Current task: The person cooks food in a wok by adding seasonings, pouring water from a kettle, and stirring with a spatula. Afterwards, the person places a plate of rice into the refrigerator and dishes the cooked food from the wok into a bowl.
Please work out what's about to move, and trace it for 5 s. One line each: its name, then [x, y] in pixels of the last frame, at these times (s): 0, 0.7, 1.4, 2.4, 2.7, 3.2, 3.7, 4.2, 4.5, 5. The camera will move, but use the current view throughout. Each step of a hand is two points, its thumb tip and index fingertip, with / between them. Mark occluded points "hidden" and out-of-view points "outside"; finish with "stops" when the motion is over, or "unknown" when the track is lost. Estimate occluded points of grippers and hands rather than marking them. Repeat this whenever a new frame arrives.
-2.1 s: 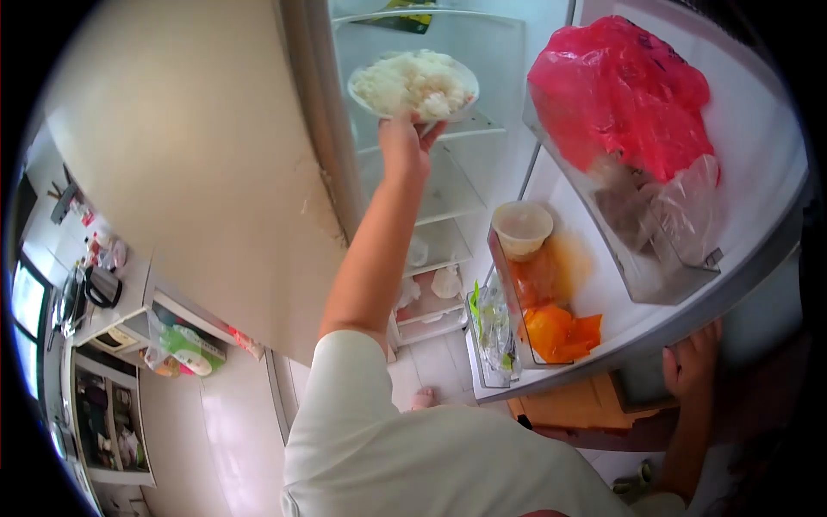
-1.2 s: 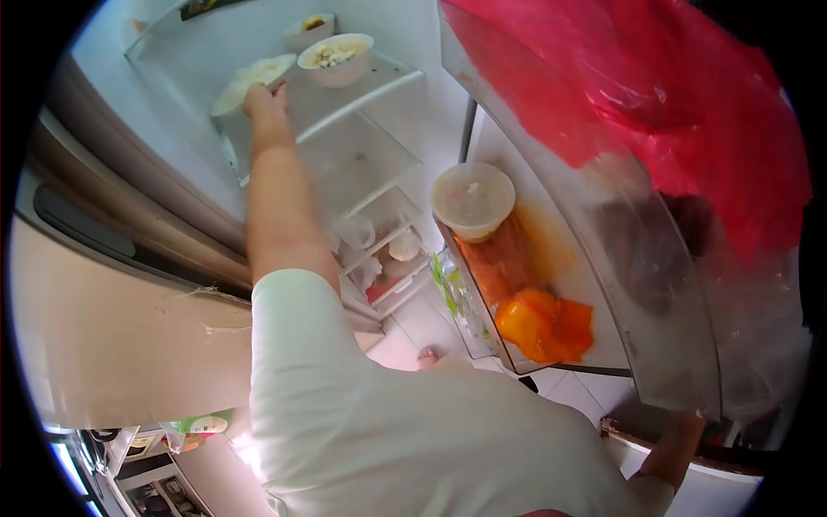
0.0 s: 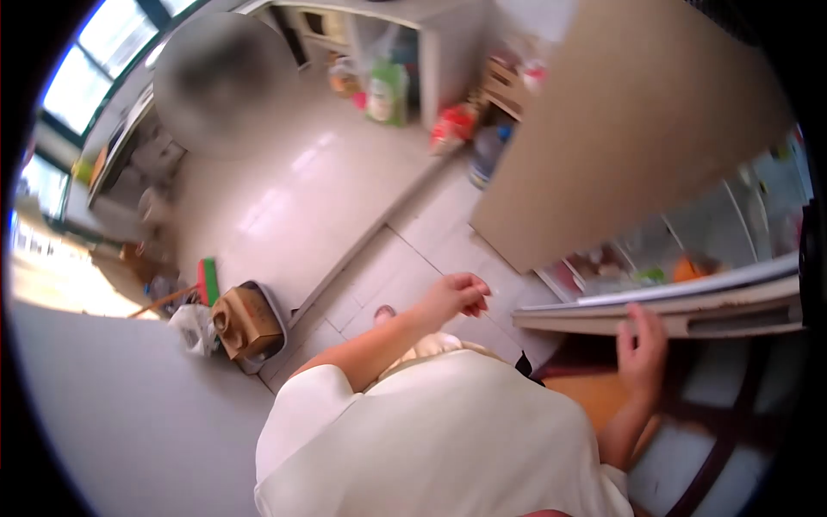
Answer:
refrigerator door: [672, 308] [522, 252] hidden hidden hidden hidden hidden hidden hidden hidden
left hand: [483, 288]/[487, 293] [306, 261]/[307, 251] [235, 224]/[238, 222] [209, 108]/[210, 110] [210, 83]/[214, 88] [219, 61]/[222, 62] [224, 54]/[226, 56] [220, 67]/[222, 69] [216, 74]/[218, 75] [220, 61]/[220, 63]
right hand: [625, 328]/[632, 310] [466, 286]/[469, 289] [329, 164]/[333, 167] [310, 80]/[313, 84] [314, 44]/[314, 47] [315, 42]/[314, 45] [292, 34]/[295, 37] [282, 22]/[286, 24] [277, 21]/[281, 22] outside

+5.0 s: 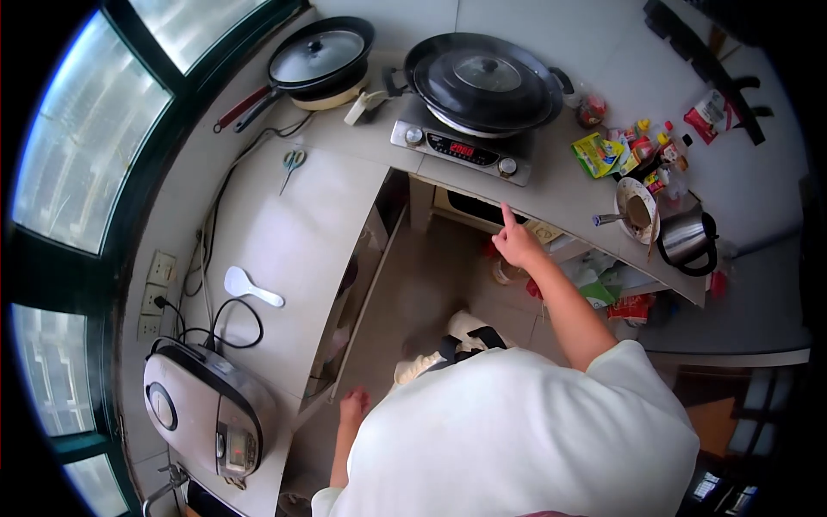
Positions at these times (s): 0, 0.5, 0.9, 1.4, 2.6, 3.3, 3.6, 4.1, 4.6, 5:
black wok lid with glass center: [485, 83] [485, 83] [485, 83] [485, 83] [415, 36] [321, 53] [313, 48] [328, 45] stops
left hand: [362, 387]/[363, 389] [371, 350]/[373, 348] [382, 309]/[384, 307] [370, 282]/[373, 279] [324, 289]/[327, 283] [312, 262]/[312, 258] [312, 263]/[313, 258] [406, 256]/[414, 252] [564, 216]/[565, 219] [595, 216]/[595, 221]
right hand: [496, 238]/[506, 204] [505, 196]/[517, 159] [507, 198]/[517, 160] [506, 95]/[500, 85] [409, 13]/[408, 2] [314, 35]/[314, 28] [303, 29]/[298, 19] [639, 120]/[639, 107] [657, 247]/[656, 248] [655, 247]/[650, 253]

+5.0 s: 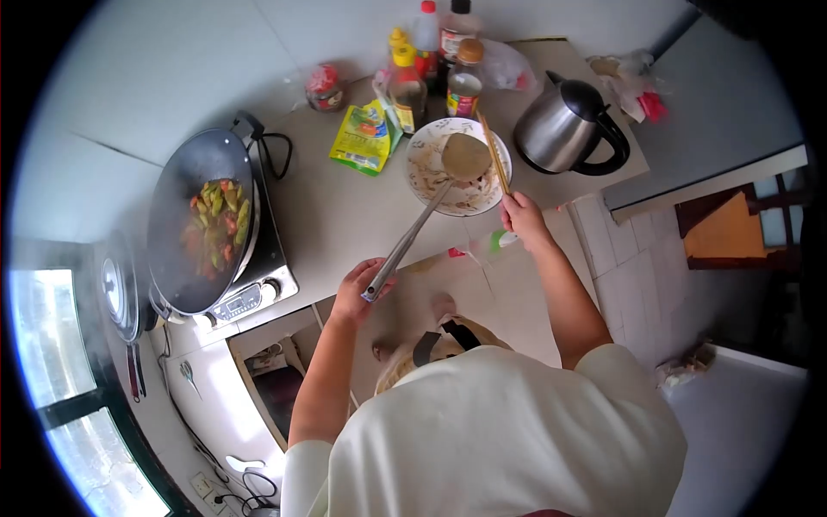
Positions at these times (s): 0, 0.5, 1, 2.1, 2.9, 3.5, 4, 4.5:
pair of wooden chopsticks: [494, 153] [524, 182] [516, 180] stops
metal spatula: [429, 211] [431, 209] [452, 224] [216, 206] [230, 162] [193, 252] [228, 233] [197, 274]
white floral bowl: [457, 167] [457, 167] [457, 167] [254, 353] [110, 286] [125, 318] [146, 352] [158, 366]
left hand: [376, 264]/[386, 261] [387, 241]/[396, 239] [407, 232]/[402, 226] [268, 405]/[263, 375] [129, 321]/[99, 315] [141, 346]/[132, 333] [166, 382]/[164, 370] [177, 397]/[174, 383]
right hand: [505, 196]/[503, 208] [535, 197]/[541, 194] [444, 260]/[438, 269] [308, 286]/[297, 271] [254, 182]/[267, 167] [217, 263]/[220, 253] [239, 260]/[253, 256] [198, 277]/[211, 282]

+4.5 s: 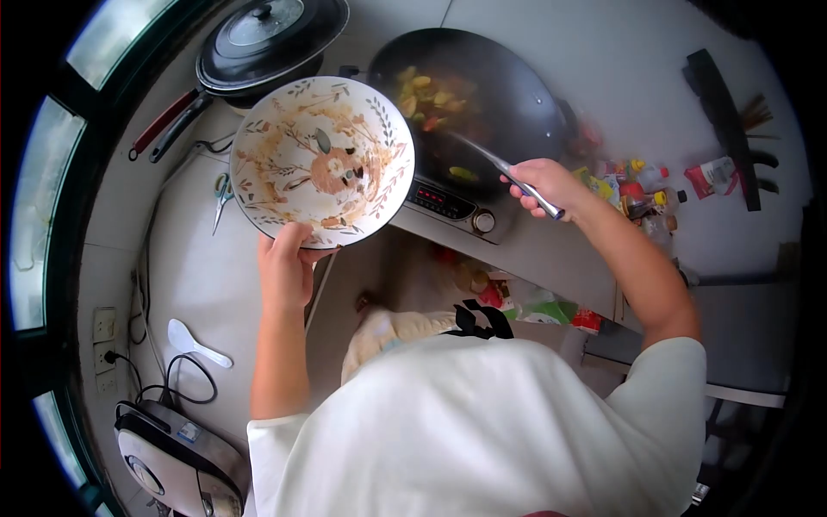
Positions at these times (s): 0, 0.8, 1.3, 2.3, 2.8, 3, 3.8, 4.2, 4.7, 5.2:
metal spatula: [481, 153] [555, 126] [539, 124] [565, 116] [497, 118] [488, 121] [545, 99] [570, 82] [564, 119] [485, 125]
white floral bowl: [322, 163] [406, 102] [440, 101] [402, 118] [352, 169] [358, 169] [440, 99] [440, 107] [399, 140] [349, 176]
left hand: [306, 226]/[305, 204] [385, 126]/[370, 106] [409, 132]/[406, 110] [366, 161]/[376, 143] [314, 234]/[321, 207] [317, 239]/[332, 212] [420, 126]/[411, 113] [413, 146]/[407, 118] [356, 195]/[370, 179] [305, 250]/[315, 233]
right hand: [514, 168]/[509, 181] [603, 189]/[603, 205] [600, 206]/[602, 179] [610, 159]/[605, 166] [549, 138]/[555, 149] [538, 142]/[540, 154] [624, 160]/[625, 151] [655, 190]/[663, 164] [625, 146]/[625, 158] [538, 139]/[539, 148]

